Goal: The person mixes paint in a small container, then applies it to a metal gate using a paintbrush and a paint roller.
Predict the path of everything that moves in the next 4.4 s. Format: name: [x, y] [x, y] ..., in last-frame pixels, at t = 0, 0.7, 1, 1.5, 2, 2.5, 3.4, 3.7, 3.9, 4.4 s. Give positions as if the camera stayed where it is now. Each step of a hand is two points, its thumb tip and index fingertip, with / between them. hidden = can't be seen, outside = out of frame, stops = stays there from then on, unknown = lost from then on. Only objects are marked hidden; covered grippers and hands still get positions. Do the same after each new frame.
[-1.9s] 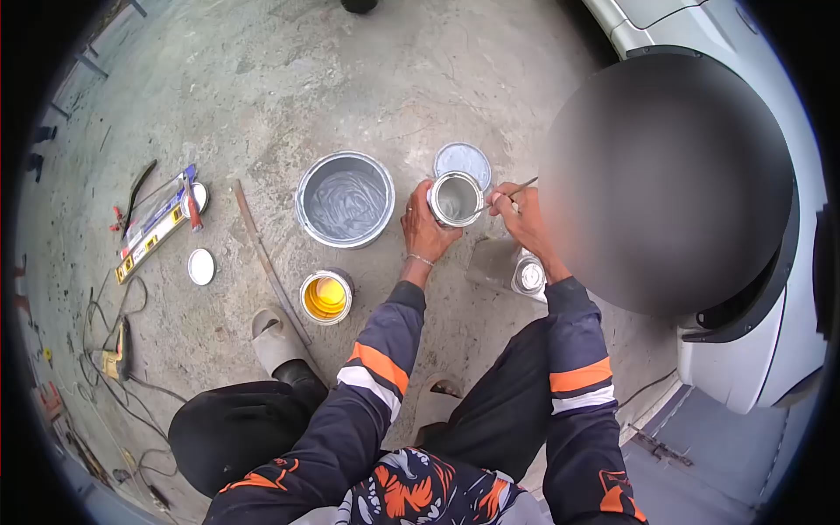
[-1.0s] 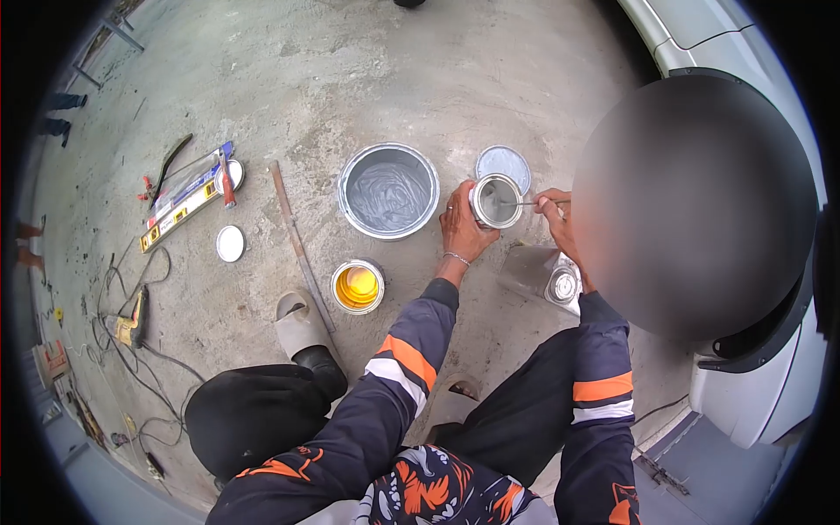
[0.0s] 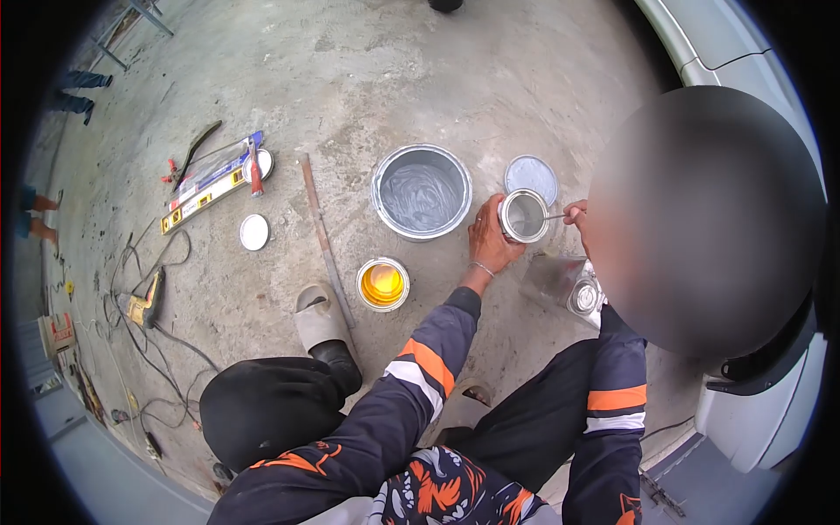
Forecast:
small open tin of grey paint: [524, 215] [522, 215] [524, 214] [527, 215] [523, 211] [508, 215] [505, 219] stops
thin metal stirring rod: [558, 217] [567, 223] [567, 222] [578, 215] [575, 216] [571, 211] [613, 200] [550, 196] [542, 194] [542, 196]
left hand: [524, 242]/[500, 193] [524, 239]/[500, 191] [522, 239]/[501, 192] [526, 241]/[504, 191] [521, 237]/[499, 190] [510, 238]/[483, 195] [516, 249]/[472, 197] [509, 259]/[467, 229] [507, 282]/[498, 256] [468, 99]/[468, 90]
right hand: [574, 210]/[569, 216] [558, 224]/[552, 222] [567, 221]/[560, 218] [567, 215]/[560, 217] [570, 215]/[562, 219] [606, 210]/[593, 215] [625, 192]/[615, 199] [556, 203]/[548, 195] [561, 201]/[550, 190] [553, 219]/[547, 213]

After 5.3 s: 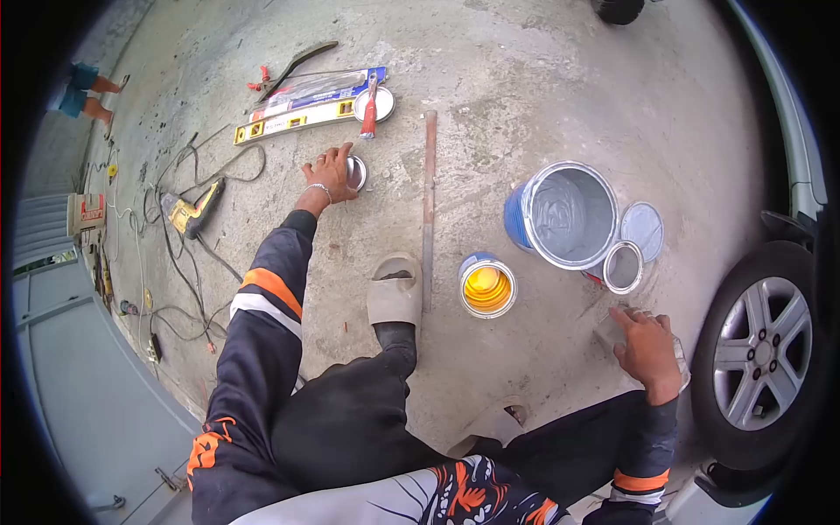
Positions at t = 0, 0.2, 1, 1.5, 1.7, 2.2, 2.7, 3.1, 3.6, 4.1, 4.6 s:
small round paint can lid: [353, 172] [349, 176] [349, 216] [494, 300] [488, 295] stops
left hand: [354, 199]/[349, 145] [344, 201]/[349, 147] [336, 207]/[336, 200] [459, 323]/[464, 323] [454, 311]/[462, 308] [457, 307]/[473, 295] [459, 327]/[464, 304] [439, 252]/[422, 240] [306, 81]/[306, 81] [283, 63]/[270, 61] [271, 75]/[264, 78]
right hand: [619, 350]/[614, 313] [605, 355]/[608, 316] [601, 363]/[603, 325] [589, 360]/[589, 326] [571, 355]/[571, 315] [485, 308]/[498, 262] [488, 307]/[500, 267] [478, 327]/[487, 309] [472, 348]/[472, 331] [488, 350]/[490, 332] [513, 335]/[521, 319]

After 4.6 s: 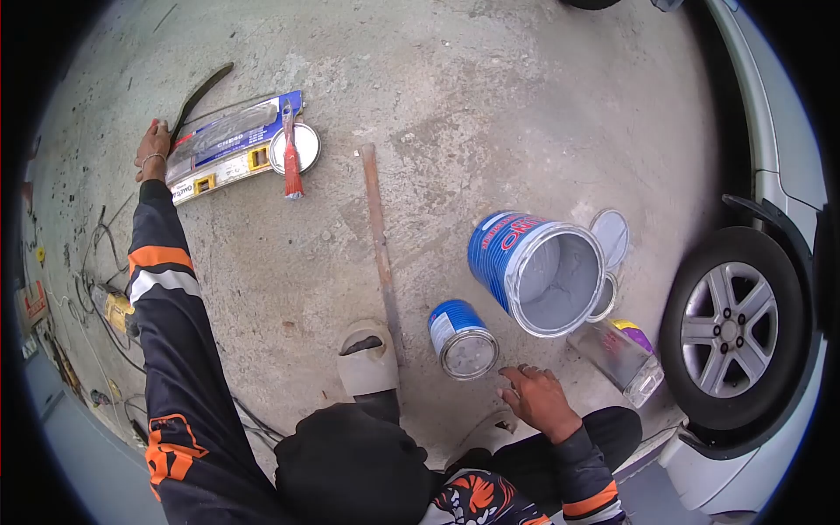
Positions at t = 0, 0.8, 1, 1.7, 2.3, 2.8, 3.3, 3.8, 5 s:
small round paint can lid: [469, 354] [469, 354] [469, 354] [469, 354] [469, 354] [469, 354] [469, 354] [463, 350] [308, 307]
small blue can of yellow paint: [461, 339] [461, 339] [461, 339] [461, 339] [466, 347] [465, 345] [463, 343] [459, 341] [293, 287]
red-handled pliers: [154, 126] [298, 294] [311, 286] [479, 416] [520, 400] [505, 414] [491, 416] [519, 397] [442, 344]
left hand: [166, 120]/[159, 123] [272, 268]/[244, 258] [323, 295]/[285, 283] [454, 444]/[467, 393] [464, 387]/[472, 334] [461, 387]/[470, 333] [450, 390]/[469, 333] [459, 375]/[454, 317] [291, 137]/[278, 130]
right hand: [502, 393]/[506, 374] [442, 445]/[434, 425] [446, 440]/[440, 420] [465, 442]/[473, 394] [500, 402]/[519, 392] [483, 413]/[495, 409] [456, 410]/[470, 404] [477, 409]/[505, 382] [507, 416]/[513, 384]

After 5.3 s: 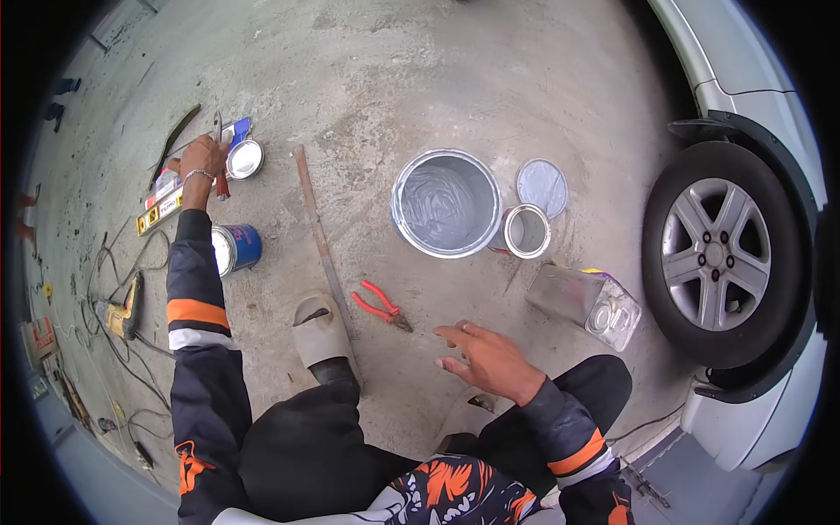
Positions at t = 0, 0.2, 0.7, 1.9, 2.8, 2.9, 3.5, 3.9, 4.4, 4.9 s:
thin metal stirring rod: [550, 199] [550, 199] [550, 199] [550, 199] [550, 199] [550, 199] [550, 230] [576, 247] [601, 288] [583, 244]
red paintbrush: [220, 160] [299, 203] [615, 300] [666, 387] [529, 286] [527, 284] [530, 286] [533, 295] [577, 352] [566, 342]
large round paint can lid: [541, 188] [541, 188] [541, 188] [531, 184] [541, 191] [542, 193] [547, 198] [562, 188] [549, 116] [453, 201]
left hand: [220, 145]/[209, 147] [296, 204]/[285, 205] [617, 309]/[605, 299] [521, 151]/[514, 144] [525, 164]/[518, 159] [525, 165]/[519, 160] [533, 166]/[532, 161] [564, 162]/[559, 159] [528, 125]/[535, 120] [446, 261]/[458, 254]
right hand: [442, 363]/[439, 329] [461, 345]/[463, 297] [640, 264]/[623, 267] [714, 389]/[697, 384] [515, 276]/[522, 280] [515, 277]/[521, 280] [513, 277]/[519, 280] [530, 291]/[537, 291] [580, 320]/[581, 321] [560, 311]/[564, 312]

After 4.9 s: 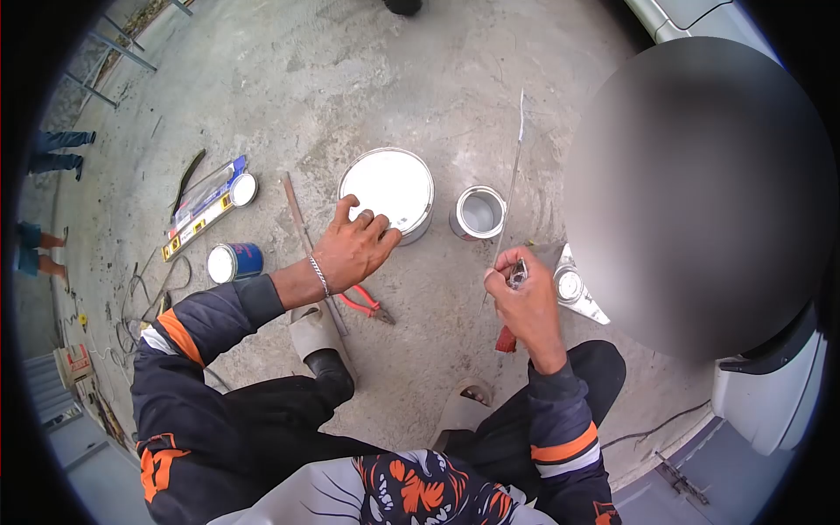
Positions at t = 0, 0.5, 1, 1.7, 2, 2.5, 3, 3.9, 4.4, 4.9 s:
thin metal stirring rod: [508, 203] [486, 197] [482, 210] [567, 300] [562, 306] hidden hidden [572, 281] stops
red-handled pliers: [366, 304] [366, 304] [366, 304] [366, 304] [366, 304] [366, 304] [366, 304] [350, 296] [402, 268] [402, 158]
red paintbrush: [512, 308] [502, 298] [475, 268] [522, 366] [527, 371] [597, 362] [380, 247] [289, 235] [326, 265] [353, 270]
left hand: [380, 242]/[389, 234] [390, 246]/[403, 184] [401, 250]/[397, 190] [456, 276]/[470, 223] [455, 323]/[480, 279] [435, 324]/[455, 288] [278, 177]/[288, 133] [289, 241]/[292, 233] [317, 253]/[320, 253] [348, 267]/[346, 266]
right hand: [489, 273]/[498, 274] [478, 267]/[486, 265] [466, 268]/[476, 262] [528, 329]/[532, 334] [538, 324]/[540, 328] [636, 319]/[630, 314] [402, 252]/[425, 234] [360, 306]/[358, 284] [388, 284]/[406, 239] [402, 167]/[430, 131]

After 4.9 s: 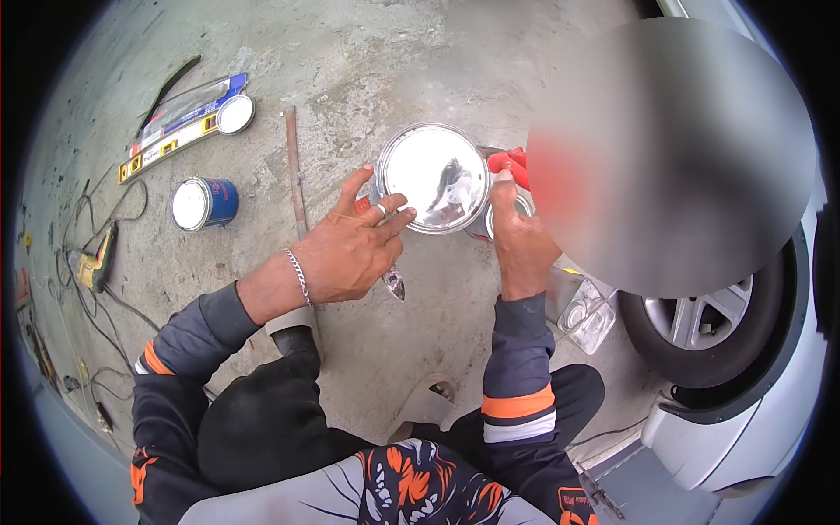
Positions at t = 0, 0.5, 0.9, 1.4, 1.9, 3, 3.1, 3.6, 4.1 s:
red-handled pliers: [509, 163] [432, 108] [429, 120] [421, 174] [429, 193] [378, 277] [317, 261] [250, 229] [204, 206]
red paintbrush: [385, 260] [382, 261] [384, 269] [385, 276] [381, 270] [302, 212] [239, 185] [219, 198] [322, 236]
left hand: [380, 256]/[374, 252] [369, 259]/[372, 250] [369, 260]/[373, 249] [375, 265]/[372, 256] [371, 259]/[374, 249] [287, 227]/[299, 216] [223, 189]/[229, 177] [224, 183]/[221, 160] [346, 244]/[339, 207]
right hand: [505, 173]/[556, 151] [417, 115]/[460, 76] [409, 137]/[439, 89] [408, 191]/[429, 142] [418, 211]/[433, 157] [352, 289]/[388, 250] [294, 279]/[314, 237] [207, 232]/[214, 191] [338, 270]/[347, 232]

